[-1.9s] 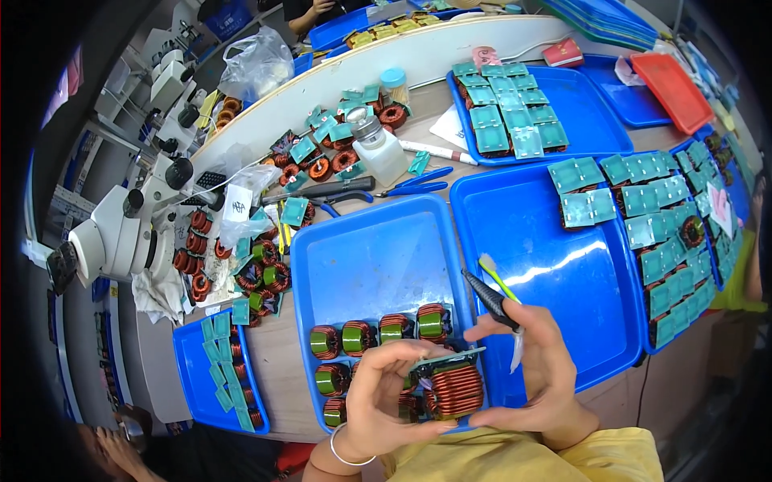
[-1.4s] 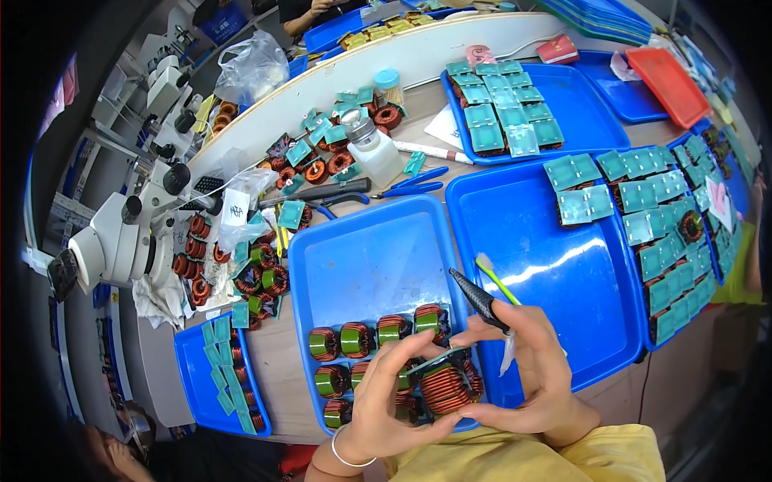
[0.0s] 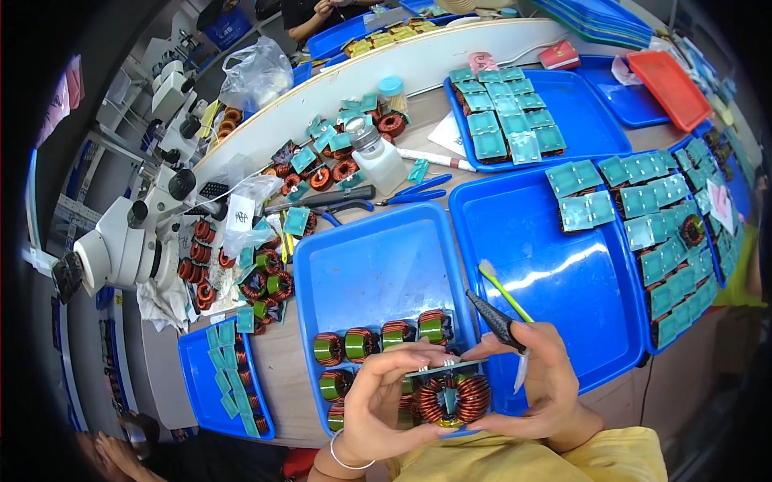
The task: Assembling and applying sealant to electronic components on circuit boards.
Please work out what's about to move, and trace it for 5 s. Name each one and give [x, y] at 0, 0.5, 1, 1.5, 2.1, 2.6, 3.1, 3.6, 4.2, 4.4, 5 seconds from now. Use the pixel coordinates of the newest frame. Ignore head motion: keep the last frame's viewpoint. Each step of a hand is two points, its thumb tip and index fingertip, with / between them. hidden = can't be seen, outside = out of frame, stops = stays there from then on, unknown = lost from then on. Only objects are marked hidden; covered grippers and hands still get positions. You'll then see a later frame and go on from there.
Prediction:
black sealant piping cone: [498, 323] [517, 331] [512, 315] [518, 336] [530, 315] [512, 303] [496, 278] [488, 280] [480, 286] [479, 287] [503, 300]
copper coil on green board: [451, 394] [463, 398] [460, 395] [462, 394] [460, 393] [462, 392] [372, 347] [322, 309] stops
copper coil on green board: [252, 284] [252, 284] [252, 284] [252, 284] [252, 284] [252, 284] [252, 284] [250, 284] [249, 283] [242, 286] [450, 372]
left hand: [458, 432]/[418, 357] [462, 427]/[431, 362] [461, 432]/[425, 365] [459, 420]/[429, 355] [460, 422]/[418, 362] [469, 419]/[456, 380] [383, 371]/[355, 321] [324, 327]/[316, 292] [262, 285]/[240, 272] [258, 289]/[237, 273] [466, 415]/[446, 337]
right hand: [468, 427]/[500, 325] [465, 428]/[535, 331] [464, 431]/[517, 325] [460, 432]/[515, 346] [473, 421]/[541, 315] [466, 416]/[531, 302] [468, 377]/[506, 272] [479, 361]/[500, 275] [479, 358]/[489, 280] [477, 359]/[491, 283] [467, 405]/[515, 300]

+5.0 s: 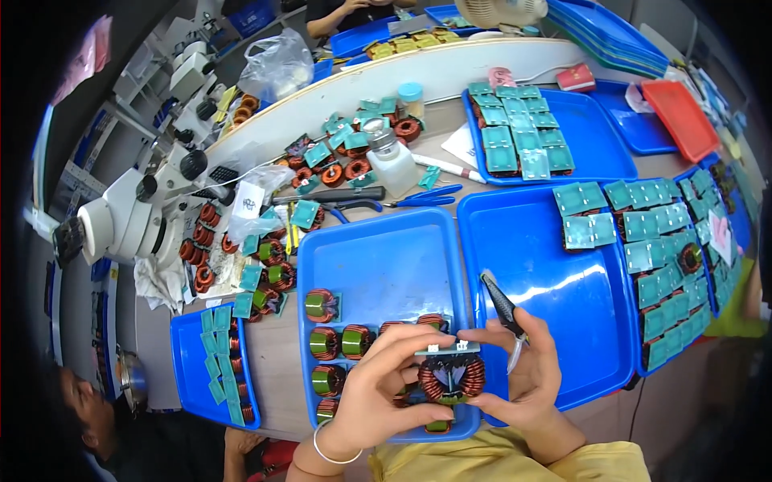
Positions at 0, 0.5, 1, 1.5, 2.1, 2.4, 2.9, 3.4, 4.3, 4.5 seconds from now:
black sealant piping cone: [504, 308] [501, 313] [465, 385] [460, 383] [458, 381] [466, 385] [483, 321] [499, 328] [470, 393] [470, 390]
copper coil on green board: [450, 372] [443, 373] [436, 375] [436, 376] [434, 371] [432, 369] [435, 377] [443, 380] [433, 376] [435, 375]
left hand: [460, 417]/[446, 339] [452, 418]/[433, 345] [455, 409]/[428, 349] [455, 415]/[425, 353] [453, 409]/[424, 350] [453, 406]/[424, 344] [453, 429]/[426, 354] [444, 431]/[427, 342] [451, 411]/[434, 357] [453, 410]/[435, 358]
right hand: [460, 408]/[516, 308] [458, 414]/[512, 315] [468, 403]/[475, 386] [466, 398]/[469, 381] [467, 396]/[470, 379] [471, 400]/[479, 376] [451, 411]/[485, 323] [452, 414]/[504, 328] [475, 407]/[485, 393] [474, 405]/[482, 390]

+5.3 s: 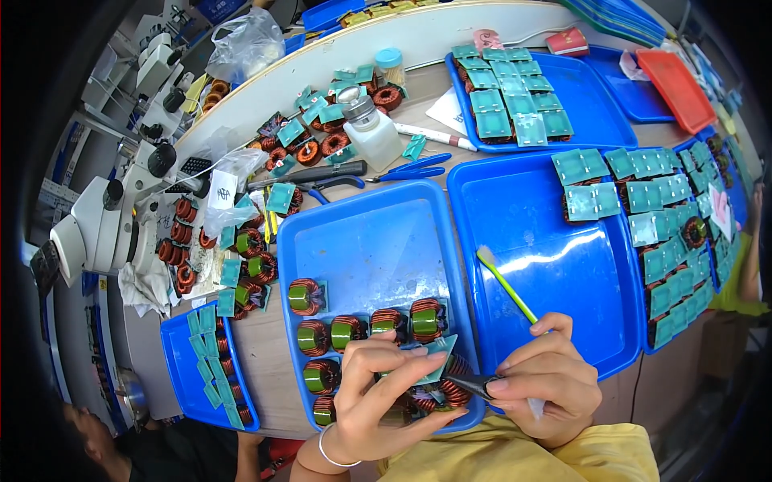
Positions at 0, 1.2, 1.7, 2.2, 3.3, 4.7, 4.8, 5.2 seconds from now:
black sealant piping cone: [474, 384] [470, 302] [500, 312] [529, 311] [510, 273] [496, 311] [507, 304] [514, 312]
copper coil on green board: [439, 376] [427, 375] [443, 383] [467, 382] [337, 298] [345, 294] stops
copper coil on green board: [250, 295] [250, 295] [250, 295] [250, 295] [250, 295] [444, 363] [452, 366] [454, 374]
left hand: [458, 405]/[438, 355] [441, 405]/[409, 325] [443, 415]/[420, 343] [449, 417]/[432, 347] [351, 312]/[345, 274] [451, 405]/[428, 331] [459, 410]/[435, 333] [461, 430]/[431, 344]
right hand: [480, 397]/[487, 383] [448, 407]/[480, 304] [458, 409]/[506, 310] [459, 418]/[550, 317] [488, 364]/[524, 266] [454, 401]/[505, 319] [462, 391]/[513, 317] [468, 401]/[521, 317]

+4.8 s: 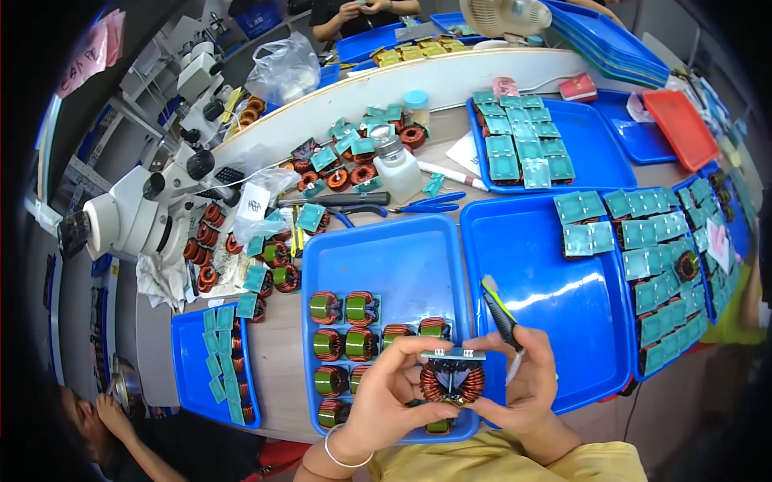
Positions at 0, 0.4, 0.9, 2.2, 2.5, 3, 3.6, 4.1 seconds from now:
black sealant piping cone: [503, 321] [508, 327] [514, 321] [495, 347] [496, 331] [470, 396] [464, 389] [464, 387]
copper coil on green board: [452, 376] [454, 383] [460, 380] [452, 393] [441, 386] stops
left hand: [455, 409]/[440, 340] [457, 429]/[436, 351] [463, 418]/[435, 345] [460, 415]/[443, 358] [460, 421]/[425, 360] [458, 412]/[434, 363] [455, 405]/[435, 363] [457, 404]/[435, 361]
right hand: [459, 399]/[506, 329] [464, 406]/[513, 329] [467, 411]/[519, 324] [451, 418]/[500, 346] [455, 421]/[500, 342] [468, 418]/[484, 402] [466, 404]/[476, 393] [472, 401]/[476, 384]

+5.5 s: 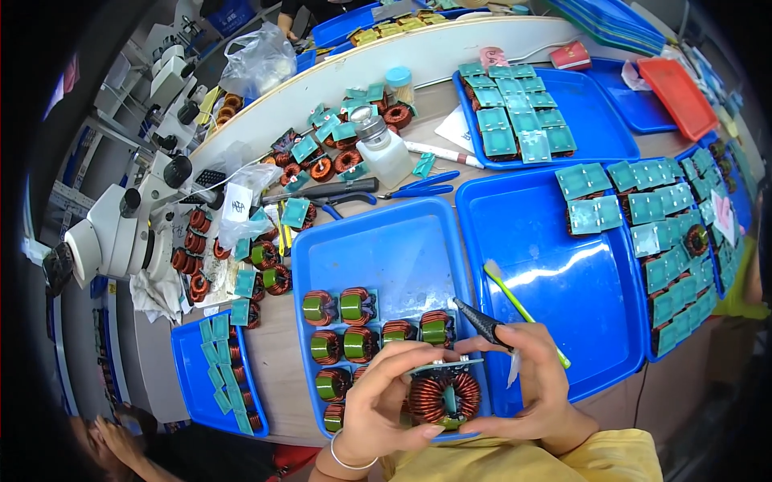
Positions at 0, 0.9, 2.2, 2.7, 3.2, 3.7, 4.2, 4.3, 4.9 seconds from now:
black sealant piping cone: [484, 324] [481, 392] [476, 386] [502, 308] [505, 324] [528, 345] [522, 344] [525, 354] [507, 401]
copper coil on green board: [444, 393] [447, 386] [445, 384] [452, 387] [459, 391] [474, 395] [470, 396] [471, 397] [452, 391]
left hand: [452, 435]/[435, 348] [462, 416]/[428, 355] [462, 411]/[428, 354] [456, 419]/[427, 351] [452, 424]/[428, 355] [462, 420]/[441, 360] [467, 427]/[447, 358] stops
right hand: [459, 426]/[491, 331] [486, 409]/[497, 395] [484, 400]/[490, 385] [472, 411]/[515, 303] [469, 422]/[510, 328] [466, 428]/[547, 344] [465, 433]/[528, 351] [464, 435]/[531, 361] [487, 444]/[519, 402]

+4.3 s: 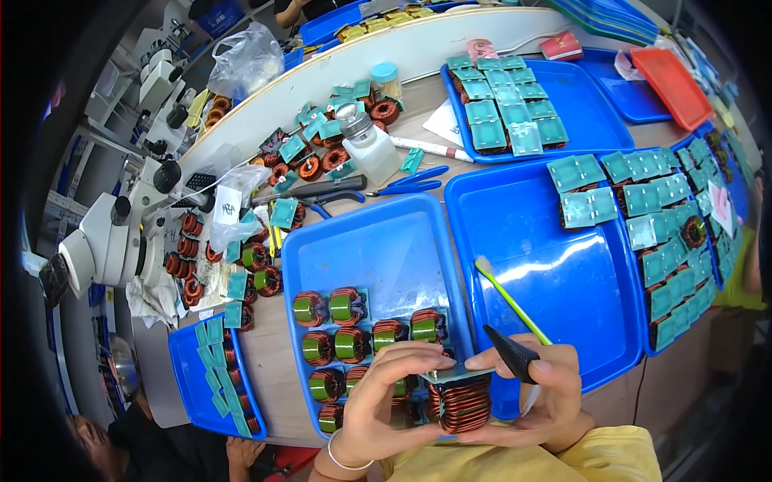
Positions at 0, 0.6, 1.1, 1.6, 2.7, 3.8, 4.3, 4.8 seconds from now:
black sealant piping cone: [514, 355] [496, 404] [475, 399] [469, 398] [468, 391] [467, 389] stops
copper coil on green board: [460, 399] [441, 393] [436, 385] stops
left hand: [455, 425]/[433, 357] [460, 426]/[429, 361] [458, 413]/[427, 364] stops
right hand: [454, 437]/[518, 363] [477, 446]/[507, 406] [478, 413]/[484, 402] [480, 411]/[483, 396] [476, 404]/[481, 389] [476, 405]/[482, 393] [474, 400]/[479, 389] [473, 403]/[477, 387]

